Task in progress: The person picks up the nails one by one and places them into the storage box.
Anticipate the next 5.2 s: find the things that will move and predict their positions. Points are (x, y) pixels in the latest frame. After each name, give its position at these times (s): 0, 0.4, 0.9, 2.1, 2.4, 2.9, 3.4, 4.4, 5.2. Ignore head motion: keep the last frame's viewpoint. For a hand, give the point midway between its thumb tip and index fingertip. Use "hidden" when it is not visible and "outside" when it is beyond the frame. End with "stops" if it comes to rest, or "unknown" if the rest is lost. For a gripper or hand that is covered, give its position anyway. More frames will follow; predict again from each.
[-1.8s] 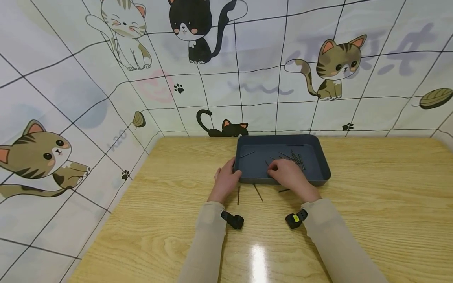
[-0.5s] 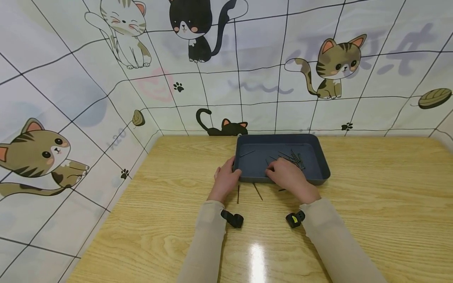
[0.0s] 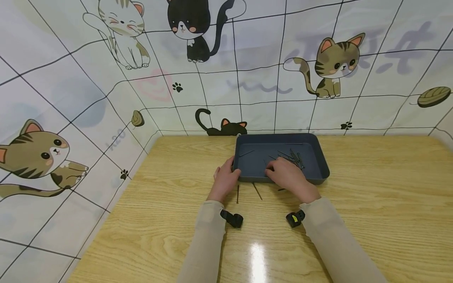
right hand: (268, 173) (265, 169) (254, 169) (242, 197) (244, 201) (249, 201) stops

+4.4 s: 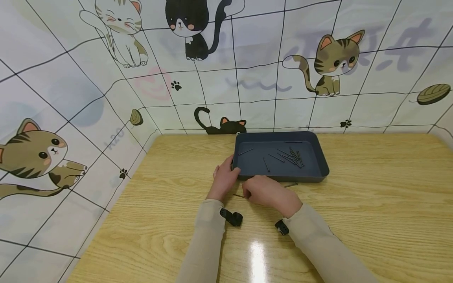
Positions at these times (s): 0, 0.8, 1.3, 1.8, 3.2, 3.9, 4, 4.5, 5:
dark metal nail: (241, 197) (244, 197) (246, 191) (246, 187) (256, 168) (265, 156) (265, 156) (267, 155) (271, 151)
right hand: (251, 200) (251, 200) (248, 198) (245, 189) (253, 171) (261, 158) (263, 157) (265, 155) (272, 148)

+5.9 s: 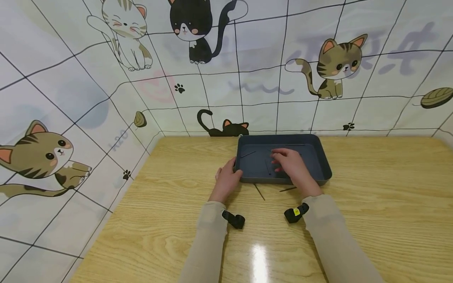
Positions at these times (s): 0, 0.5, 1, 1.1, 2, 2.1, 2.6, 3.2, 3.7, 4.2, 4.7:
dark metal nail: (275, 154) (271, 157) (269, 158) (269, 158) (271, 157) (269, 158) (266, 158) stops
right hand: (275, 153) (271, 159) (272, 162) (272, 162) (270, 160) (270, 161) (268, 160) (258, 183) (263, 196) (258, 194) (258, 193)

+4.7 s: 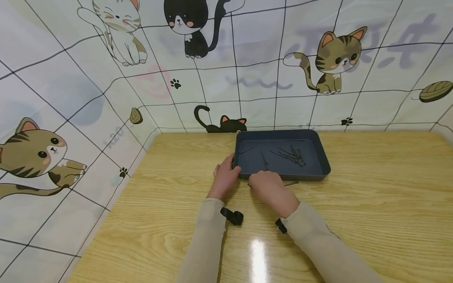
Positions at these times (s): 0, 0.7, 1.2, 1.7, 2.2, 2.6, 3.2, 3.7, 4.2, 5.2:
dark metal nail: (253, 186) (257, 178) (285, 152) (304, 149) (305, 152) (292, 158) (289, 163) stops
right hand: (256, 189) (259, 184) (286, 155) (309, 150) (309, 154) (296, 160) (295, 164) (295, 163) (288, 162) (289, 170)

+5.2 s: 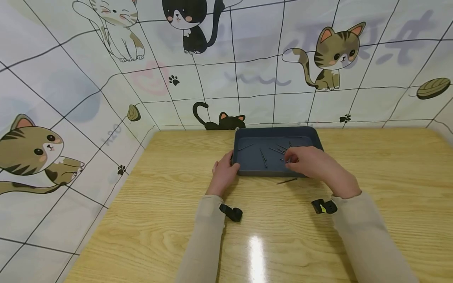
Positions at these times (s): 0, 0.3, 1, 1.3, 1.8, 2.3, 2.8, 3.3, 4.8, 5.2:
dark metal nail: (287, 181) (287, 181) (287, 181) (287, 181) (284, 183) (280, 186) (277, 189) (274, 191) (275, 188) (269, 185)
right hand: (288, 165) (287, 170) (286, 177) (288, 183) (282, 184) (284, 190) (283, 190) (279, 191) (283, 189) (273, 188)

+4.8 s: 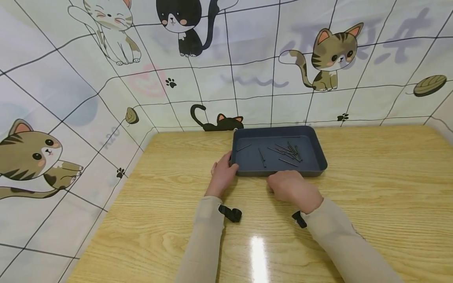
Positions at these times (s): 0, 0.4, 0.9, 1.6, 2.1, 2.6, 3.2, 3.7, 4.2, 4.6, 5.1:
dark metal nail: (273, 190) (266, 188) (269, 173) (277, 152) (280, 152) (280, 153) (275, 156) (275, 157) stops
right hand: (279, 192) (270, 191) (266, 177) (277, 157) (282, 153) (280, 152) (278, 156) (278, 159) (280, 164) stops

